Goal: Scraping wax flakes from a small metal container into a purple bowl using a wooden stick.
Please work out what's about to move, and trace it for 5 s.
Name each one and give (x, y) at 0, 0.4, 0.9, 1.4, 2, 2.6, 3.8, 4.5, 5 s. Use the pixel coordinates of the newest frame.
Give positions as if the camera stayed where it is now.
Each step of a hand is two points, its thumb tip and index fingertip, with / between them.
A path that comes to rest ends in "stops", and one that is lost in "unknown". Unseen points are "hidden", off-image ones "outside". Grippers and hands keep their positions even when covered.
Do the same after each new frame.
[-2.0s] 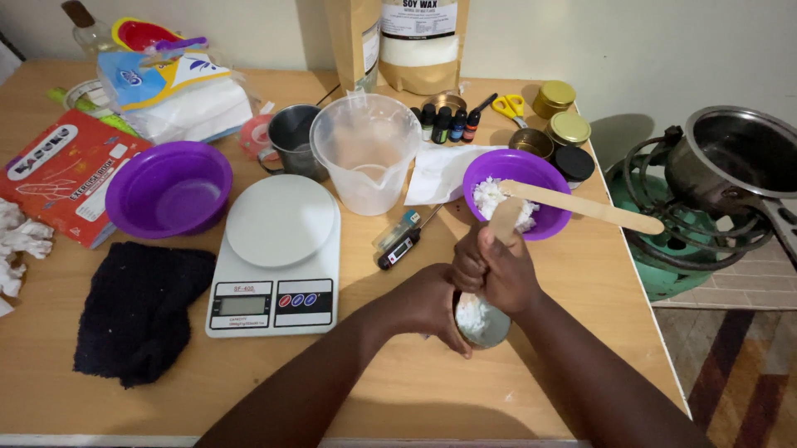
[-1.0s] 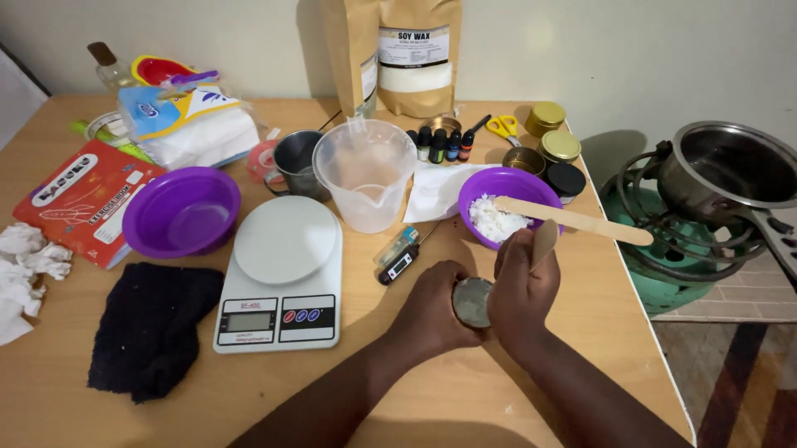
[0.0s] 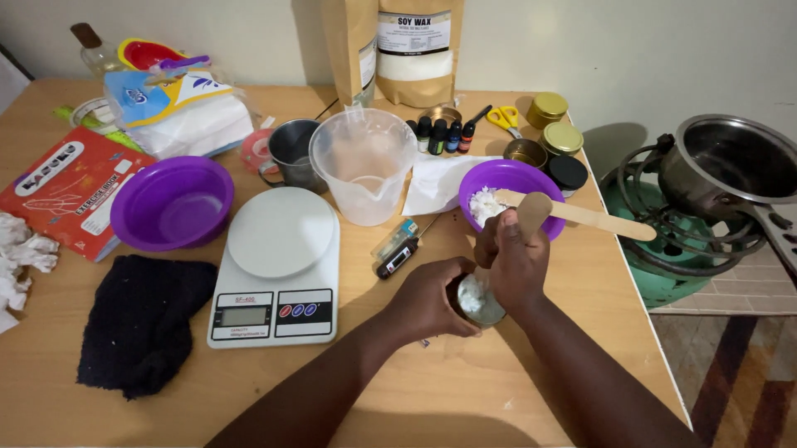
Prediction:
small round metal tin: (479, 301) (481, 302) (481, 308) (479, 311) (472, 295) (472, 295) (473, 325) (473, 300) (470, 296)
flat wooden stick: (511, 243) (508, 245) (501, 243) (517, 247) (523, 258) (528, 253) (488, 254) (533, 247) (539, 252)
left hand: (482, 337)/(482, 276) (486, 342)/(479, 293) (476, 346)/(466, 307) (475, 362)/(486, 278) (478, 357)/(470, 247) (488, 328)/(474, 270) (455, 376)/(458, 325) (478, 358)/(477, 265) (484, 332)/(473, 270)
right hand: (511, 212)/(499, 246) (505, 219)/(501, 251) (495, 220)/(495, 257) (520, 222)/(509, 258) (519, 228)/(504, 266) (526, 220)/(501, 251) (481, 232)/(486, 272) (546, 211)/(524, 250) (533, 222)/(516, 250)

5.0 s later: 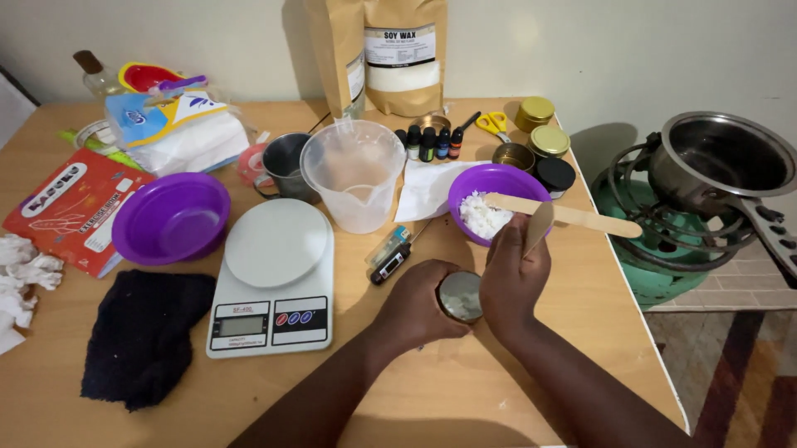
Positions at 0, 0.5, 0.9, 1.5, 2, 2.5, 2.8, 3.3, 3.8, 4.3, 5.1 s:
small round metal tin: (461, 297) (462, 304) (465, 312) (471, 327) (463, 297) (463, 293) (465, 297) (469, 303) (479, 317) (484, 267) (513, 184)
flat wooden stick: (523, 251) (503, 247) (488, 250) (474, 252) (515, 248) (523, 252) (516, 248) (490, 250) (464, 256) (574, 253) (590, 213)
left hand: (475, 332)/(463, 272) (472, 346)/(474, 285) (463, 357)/(467, 305) (461, 355)/(470, 304) (476, 339)/(457, 269) (474, 325)/(455, 271) (471, 329)/(469, 274) (476, 339)/(472, 294) (464, 355)/(460, 315) (481, 302)/(493, 238) (499, 194)/(528, 158)
right hand: (517, 222)/(501, 250) (498, 218)/(474, 252) (480, 222)/(469, 257) (470, 233)/(473, 272) (526, 217)/(505, 252) (522, 222)/(499, 247) (518, 217)/(489, 248) (471, 226)/(470, 257) (460, 235)/(468, 277) (511, 251)/(509, 274) (549, 174)/(547, 192)

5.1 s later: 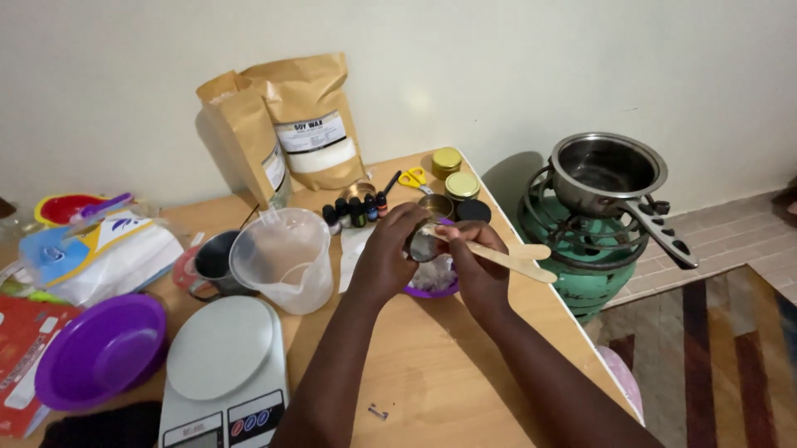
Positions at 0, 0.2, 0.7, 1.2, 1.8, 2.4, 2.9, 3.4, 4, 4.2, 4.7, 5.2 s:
small round metal tin: (425, 241) (423, 239) (420, 245) (424, 237) (425, 239) (424, 241) (417, 241) (414, 240) (420, 240) (419, 241) (405, 229) (402, 221)
flat wooden stick: (491, 255) (488, 259) (484, 268) (497, 239) (502, 241) (495, 243) (498, 251) (486, 241) (500, 236) (487, 239) (502, 230) (499, 227)
left hand: (416, 252)/(430, 216) (415, 250)/(432, 212) (413, 245)/(433, 216) (410, 244)/(436, 223) (405, 241)/(426, 216) (410, 249)/(429, 220) (401, 242)/(420, 218) (399, 242)/(418, 217) (407, 242)/(421, 220) (409, 242)/(421, 220) (390, 234)/(402, 206) (400, 233)/(393, 199)
right hand: (447, 229)/(450, 244) (441, 239)/(447, 254) (444, 235)/(450, 248) (465, 224)/(460, 242) (464, 228)/(459, 247) (458, 227)/(455, 245) (456, 227)/(453, 247) (446, 229)/(444, 246) (465, 220)/(458, 237) (450, 224)/(448, 246) (466, 216)/(460, 238) (479, 216)/(453, 238)

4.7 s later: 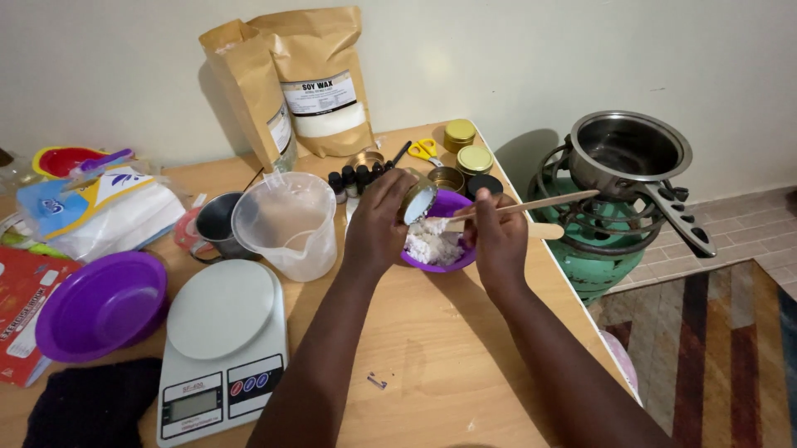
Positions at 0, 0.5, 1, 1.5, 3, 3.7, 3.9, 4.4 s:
small round metal tin: (417, 200) (415, 191) (410, 286) (415, 327) stops
flat wooden stick: (521, 207) (516, 204) (507, 209) (472, 232) (462, 238) (464, 239) (455, 255) (458, 251)
flat wooden stick: (501, 228) (501, 228) (501, 228) (501, 228) (363, 259) (370, 261) stops
left hand: (400, 205)/(416, 176) (412, 204)/(407, 168) (426, 319)/(411, 268) (436, 285)/(418, 232) (358, 247)/(368, 238) (364, 249)/(381, 240) (373, 250)/(382, 241) (371, 251)/(380, 239)
right hand: (483, 189)/(474, 213) (496, 191)/(466, 213) (480, 196)/(477, 206) (437, 225)/(445, 208) (444, 216)/(442, 228) (450, 215)/(443, 224) (434, 234)/(429, 239) (441, 231)/(436, 237)

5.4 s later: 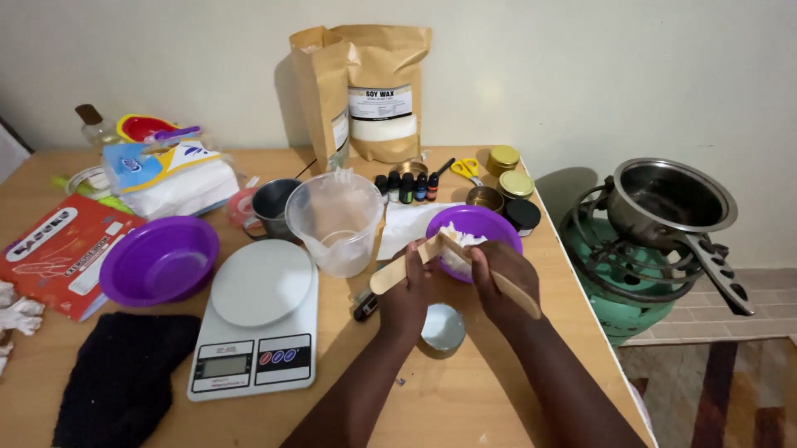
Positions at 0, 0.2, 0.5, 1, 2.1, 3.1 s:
flat wooden stick: (491, 274) (500, 253) (494, 262) (491, 264) (505, 268) (532, 245)
right hand: (472, 251)/(466, 254) (489, 230)/(489, 239) (474, 241)/(474, 245) (475, 241)/(477, 251) (494, 244)/(482, 248) (522, 215)/(514, 222)

